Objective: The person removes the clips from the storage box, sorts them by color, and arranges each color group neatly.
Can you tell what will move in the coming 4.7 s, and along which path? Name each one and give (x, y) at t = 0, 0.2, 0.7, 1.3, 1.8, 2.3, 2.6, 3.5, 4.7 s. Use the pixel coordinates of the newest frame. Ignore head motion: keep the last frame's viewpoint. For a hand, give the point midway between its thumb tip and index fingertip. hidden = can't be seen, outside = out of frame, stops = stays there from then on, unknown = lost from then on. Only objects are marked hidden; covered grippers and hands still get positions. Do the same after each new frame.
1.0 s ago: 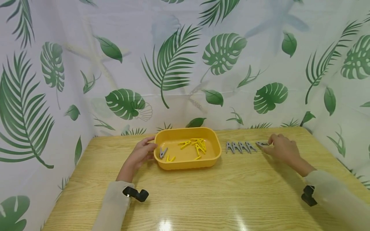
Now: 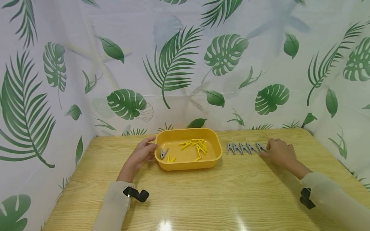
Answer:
gray clothespin: (164, 154) (164, 154) (164, 154) (164, 154) (164, 154) (164, 154) (163, 154) (169, 151) (202, 132)
right hand: (263, 149) (262, 149) (255, 141) (219, 128) (185, 138) (175, 146) (172, 148) (180, 148) (211, 133)

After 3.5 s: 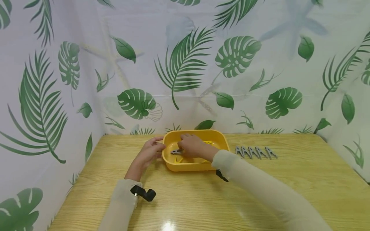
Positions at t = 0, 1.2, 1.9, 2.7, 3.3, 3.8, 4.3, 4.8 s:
gray clothespin: (176, 152) (211, 134) (258, 131) (281, 144) (281, 151) stops
right hand: (187, 149) (220, 136) (262, 134) (282, 145) (282, 151) (281, 152) stops

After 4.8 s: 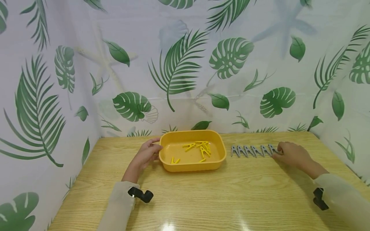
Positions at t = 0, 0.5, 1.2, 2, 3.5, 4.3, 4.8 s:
yellow clothespin: (204, 151) (204, 151) (204, 151) (203, 149) (198, 150) (194, 150) (199, 143)
right hand: (274, 151) (270, 146) (230, 133) (208, 148) (205, 152) (203, 149) (208, 143)

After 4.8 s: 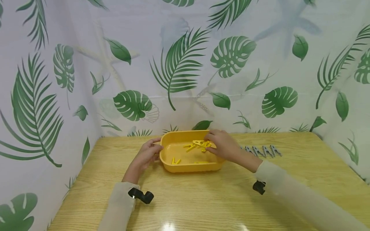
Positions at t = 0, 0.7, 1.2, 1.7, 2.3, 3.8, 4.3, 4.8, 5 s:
yellow clothespin: (200, 144) (238, 143) (240, 159) (238, 162) (240, 164) stops
right hand: (209, 143) (243, 146) (245, 161) (243, 164) (243, 167) (214, 142) (211, 142) stops

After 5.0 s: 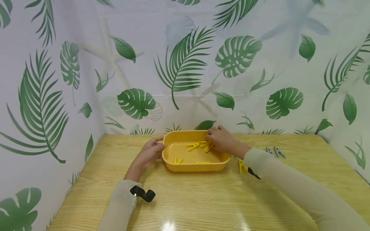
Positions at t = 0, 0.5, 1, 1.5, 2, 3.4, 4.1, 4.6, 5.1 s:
yellow clothespin: (208, 147) (206, 146) (204, 144) (205, 138) (217, 136) (251, 163) (251, 164) (251, 165) (253, 168)
right hand: (212, 142) (212, 142) (213, 141) (213, 136) (223, 135) (255, 163) (254, 166) (253, 166) (245, 148)

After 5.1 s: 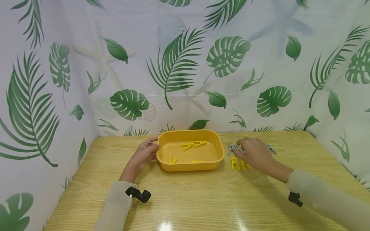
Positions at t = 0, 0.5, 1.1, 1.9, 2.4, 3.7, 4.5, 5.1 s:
yellow clothespin: (187, 146) (187, 146) (187, 146) hidden hidden (218, 134) (250, 146) (253, 155)
right hand: (238, 146) (212, 138) (196, 142) (189, 146) (191, 147) (224, 135) (253, 145) (255, 153)

